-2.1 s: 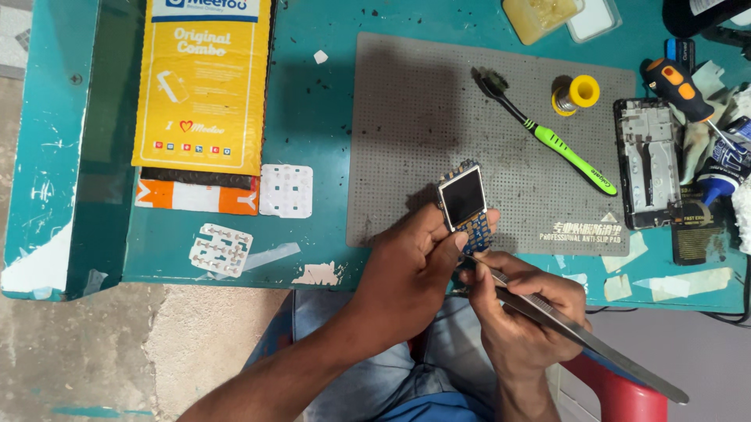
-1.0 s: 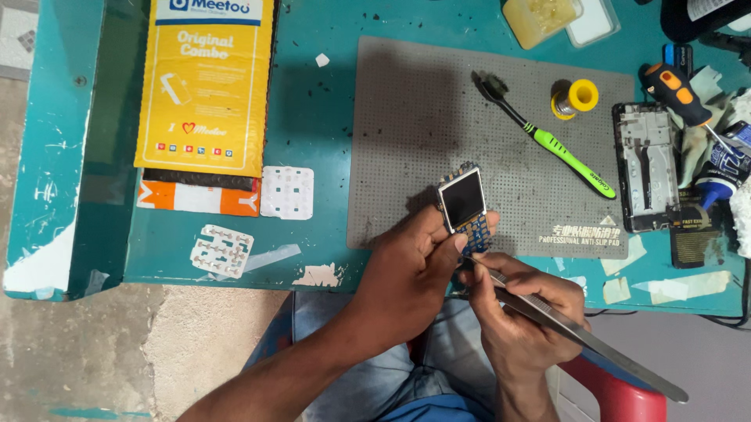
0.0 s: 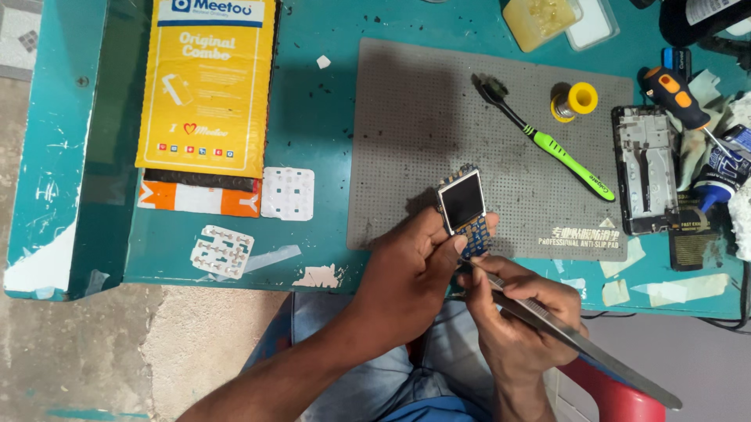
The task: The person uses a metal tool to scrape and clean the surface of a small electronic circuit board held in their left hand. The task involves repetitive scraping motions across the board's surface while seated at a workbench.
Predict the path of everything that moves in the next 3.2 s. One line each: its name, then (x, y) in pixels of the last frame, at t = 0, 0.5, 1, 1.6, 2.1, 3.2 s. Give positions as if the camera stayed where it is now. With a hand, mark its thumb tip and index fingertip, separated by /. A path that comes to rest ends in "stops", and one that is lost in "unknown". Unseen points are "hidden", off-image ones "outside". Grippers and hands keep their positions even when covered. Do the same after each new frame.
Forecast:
phone circuit board with small screen: (466, 213) (466, 212) (473, 216) (466, 225) (448, 312) (445, 322)
long metal tweezers: (571, 336) (572, 334) (579, 337) (618, 299) (568, 349) hidden
left hand: (461, 238)/(479, 216) (464, 237)/(481, 212) (468, 242)/(486, 215) (466, 244)/(481, 224) (451, 324)/(459, 300) (452, 335)/(447, 300)
right hand: (476, 271)/(518, 279) (479, 271)/(521, 279) (486, 274)/(524, 281) (549, 278)/(583, 275) (514, 327)/(536, 321) (489, 310)/(498, 316)

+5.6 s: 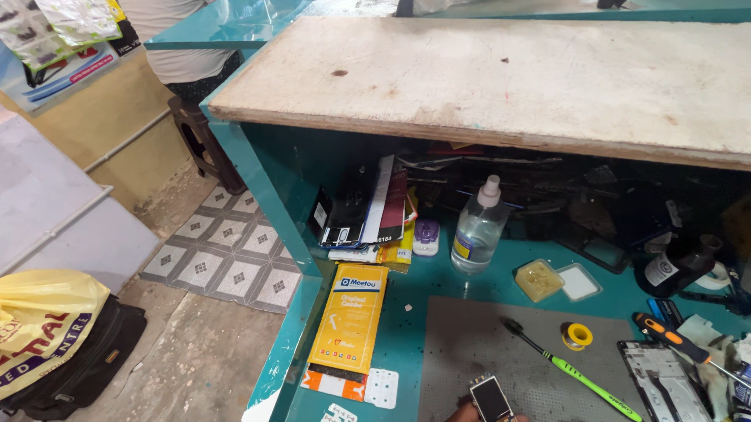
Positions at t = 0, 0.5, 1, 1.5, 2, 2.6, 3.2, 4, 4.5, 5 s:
phone circuit board with small screen: (494, 407) (496, 396) (504, 403) (492, 340) (498, 343) (498, 348) (500, 364) (508, 384) (507, 392) (506, 396)
long metal tweezers: hidden hidden hidden (628, 419) outside outside outside outside outside outside
left hand: (501, 407)/(504, 385) (502, 390)/(507, 370) (498, 396)/(504, 374) (494, 360)/(503, 335) (500, 366)/(508, 337) (504, 377)/(507, 344) (503, 392)/(510, 363) (511, 410)/(518, 384) (509, 416)/(516, 390) (509, 421)/(517, 394)

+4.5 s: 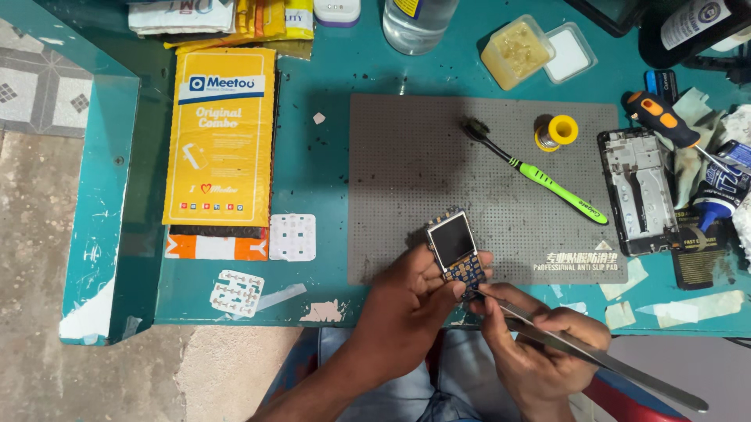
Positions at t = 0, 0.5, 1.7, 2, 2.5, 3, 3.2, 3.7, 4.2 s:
long metal tweezers: (587, 351) (583, 350) (582, 350) (583, 348) (581, 348) (579, 357) (576, 358) stops
right hand: (492, 304)/(542, 309) (489, 306)/(540, 312) (487, 309)/(537, 314) (489, 307)/(537, 312) (489, 308)/(538, 314) (490, 308)/(532, 316) (484, 308)/(523, 318) stops

